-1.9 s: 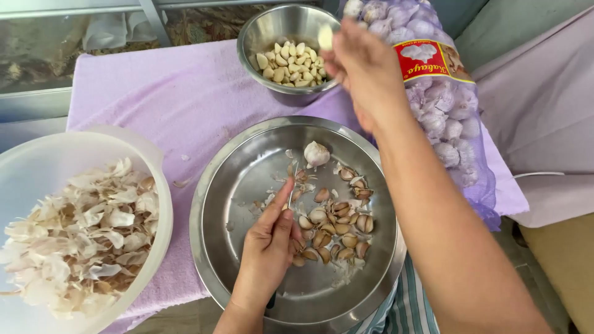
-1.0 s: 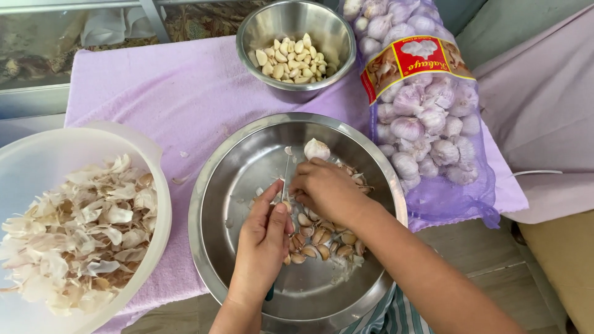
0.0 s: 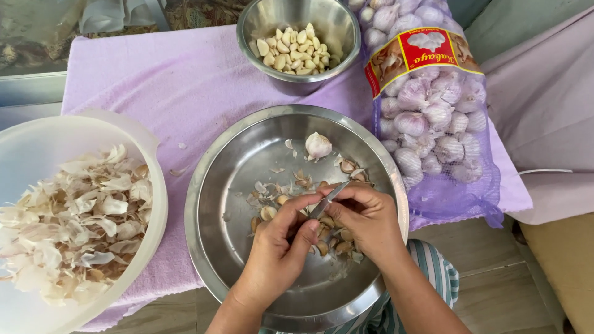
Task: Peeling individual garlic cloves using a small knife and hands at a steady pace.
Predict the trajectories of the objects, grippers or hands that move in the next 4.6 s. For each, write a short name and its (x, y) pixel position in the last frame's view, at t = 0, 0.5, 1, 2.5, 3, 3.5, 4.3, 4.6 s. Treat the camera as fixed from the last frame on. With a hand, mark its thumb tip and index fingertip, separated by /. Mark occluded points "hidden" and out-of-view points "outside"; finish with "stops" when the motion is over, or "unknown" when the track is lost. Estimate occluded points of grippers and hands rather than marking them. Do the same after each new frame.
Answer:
small knife with teal handle: (321, 206) (324, 208) (325, 208) (309, 202) (335, 213) (333, 213) (305, 196) (325, 209)
slender garlic clove: (326, 200) (329, 204) (331, 203) (345, 196) (345, 206) (344, 207) (337, 198) (341, 197)
left hand: (316, 226)/(320, 201) (320, 227)/(323, 205) (319, 225)/(327, 211) (308, 210)/(314, 190) (330, 228)/(333, 199) (325, 226)/(332, 201) (301, 208)/(308, 190) (323, 219)/(327, 187)
right hand: (324, 206)/(326, 194) (326, 210)/(328, 199) (329, 209)/(331, 203) (337, 206)/(345, 182) (334, 210)/(369, 155) (339, 215)/(378, 156) (333, 206)/(358, 159) (337, 205)/(355, 165)

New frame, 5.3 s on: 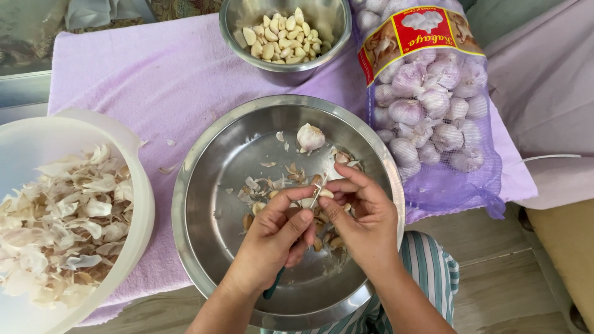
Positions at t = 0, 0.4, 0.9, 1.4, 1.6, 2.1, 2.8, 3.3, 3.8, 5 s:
small knife with teal handle: (313, 202) (311, 202) (309, 198) (315, 203) (300, 192) (326, 205) (327, 204) (305, 200) (319, 202) (320, 200)
slender garlic clove: (326, 193) (323, 195) (321, 193) (334, 189) (333, 183) (334, 184) (332, 189) stops
left hand: (308, 213)/(318, 193) (305, 213)/(314, 195) (301, 211)/(310, 196) (305, 219)/(315, 201) (295, 203)/(303, 185) (320, 222)/(326, 187) (316, 220)/(326, 192) (304, 214)/(308, 181) (314, 220)/(323, 188) (316, 218)/(322, 186)
right hand: (321, 202)/(336, 166) (319, 203)/(328, 186) (323, 202)/(324, 181) (338, 187)/(332, 177) (344, 187)/(334, 169) (341, 188)/(334, 170) (335, 192)/(326, 177) (334, 192)/(329, 180) (331, 195)/(332, 182) (328, 198)/(332, 183)

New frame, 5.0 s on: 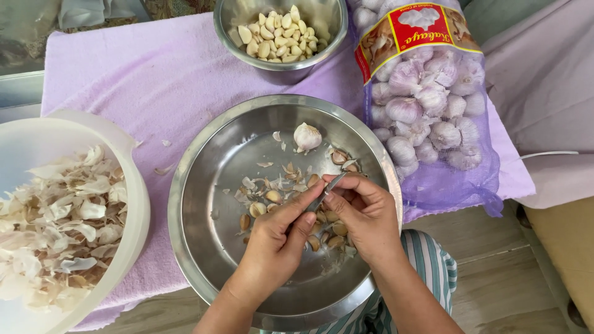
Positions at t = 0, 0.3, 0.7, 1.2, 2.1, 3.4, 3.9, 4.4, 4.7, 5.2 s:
small knife with teal handle: (317, 199) (315, 199) (310, 199) (302, 196) (326, 204) (273, 186) (271, 182) (305, 194) (310, 198) (309, 198)
left hand: (314, 217)/(320, 185) (312, 215)/(319, 184) (302, 214)/(313, 183) (296, 210)/(305, 179) (313, 221)/(324, 190) (275, 202)/(274, 174) (272, 195)/(270, 164) (301, 211)/(304, 180) (305, 217)/(311, 186) (305, 216)/(314, 189)
right hand: (326, 197)/(330, 182) (325, 197)/(329, 181) (326, 195)/(324, 176) (334, 191)/(331, 170) (333, 191)/(327, 180) (307, 43)/(298, 35) (314, 184)/(308, 180) (316, 188)/(301, 169) (319, 196)/(311, 170) (319, 197)/(314, 181)

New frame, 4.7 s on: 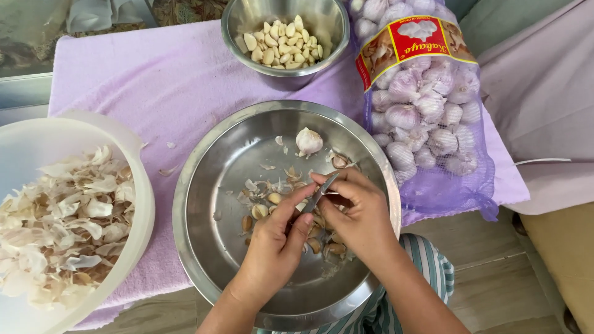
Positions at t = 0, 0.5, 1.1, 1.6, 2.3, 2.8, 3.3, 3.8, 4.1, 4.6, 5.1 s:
small knife with teal handle: (313, 200) (312, 200) (305, 198) (317, 205) (319, 203) (291, 190) (278, 191) (299, 195) (323, 208) (320, 205) (305, 196)
left hand: (308, 219)/(315, 188) (308, 218)/(317, 192) (303, 215)/(308, 182) (313, 222)/(318, 191) (311, 217)/(324, 196) (288, 204)/(292, 179) (281, 203)/(279, 173) (298, 210)/(299, 182) (319, 225)/(320, 190) (315, 222)/(316, 190) (302, 211)/(307, 186)
right hand: (322, 198)/(314, 173) (322, 199)/(318, 183) (323, 200)/(318, 181) (323, 201)/(316, 175) (321, 203)/(318, 176) (316, 204)/(321, 181) (318, 213)/(328, 196) (323, 202)/(327, 180) (325, 206)/(322, 184) (325, 206)/(320, 182) (316, 209)/(320, 188)

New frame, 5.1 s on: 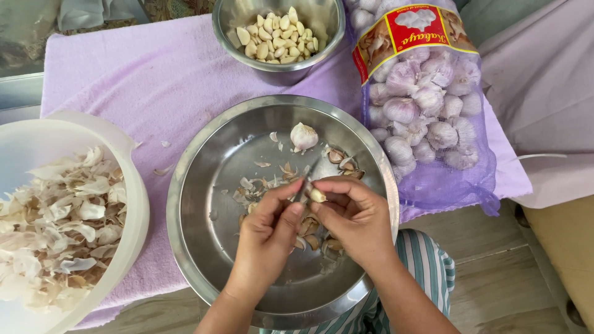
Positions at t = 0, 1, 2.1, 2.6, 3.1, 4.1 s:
small knife with teal handle: (301, 194) (317, 202) (289, 187) (316, 201) (317, 202) (294, 191)
plump garlic clove: (316, 195) (320, 195) (328, 186) stops
left hand: (298, 209)/(303, 184) (311, 221)/(314, 187) (286, 202)/(291, 176) (313, 219)/(314, 181) (313, 219)/(318, 186) (290, 208)/(294, 177)
right hand: (312, 207)/(316, 185) (324, 201)/(318, 180) (326, 194)/(322, 177) (324, 197)/(323, 173) (326, 201)/(321, 176) (329, 196)/(324, 177)

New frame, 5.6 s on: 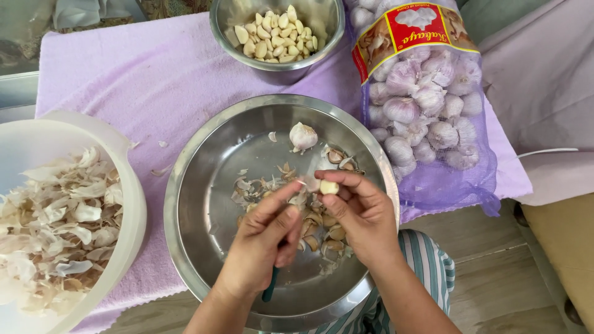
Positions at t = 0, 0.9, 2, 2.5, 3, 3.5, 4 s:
small knife with teal handle: (294, 204) (315, 204) (280, 187) (274, 183) (286, 185) (308, 199) (309, 203)
plump garlic clove: (329, 187) (325, 184) (312, 143) hidden hidden hidden hidden
left hand: (293, 213)/(300, 180) (311, 223)/(317, 187) (282, 205)/(283, 173) (274, 201)/(275, 172) (285, 202)/(283, 172) (303, 218)/(305, 185) (305, 220)/(310, 192)
right hand: (324, 199)/(325, 178) (334, 190)/(324, 170) (313, 153)/(308, 135) (327, 161)/(315, 153) (316, 186)/(315, 179) (317, 197)/(304, 178) (315, 198)/(311, 189)

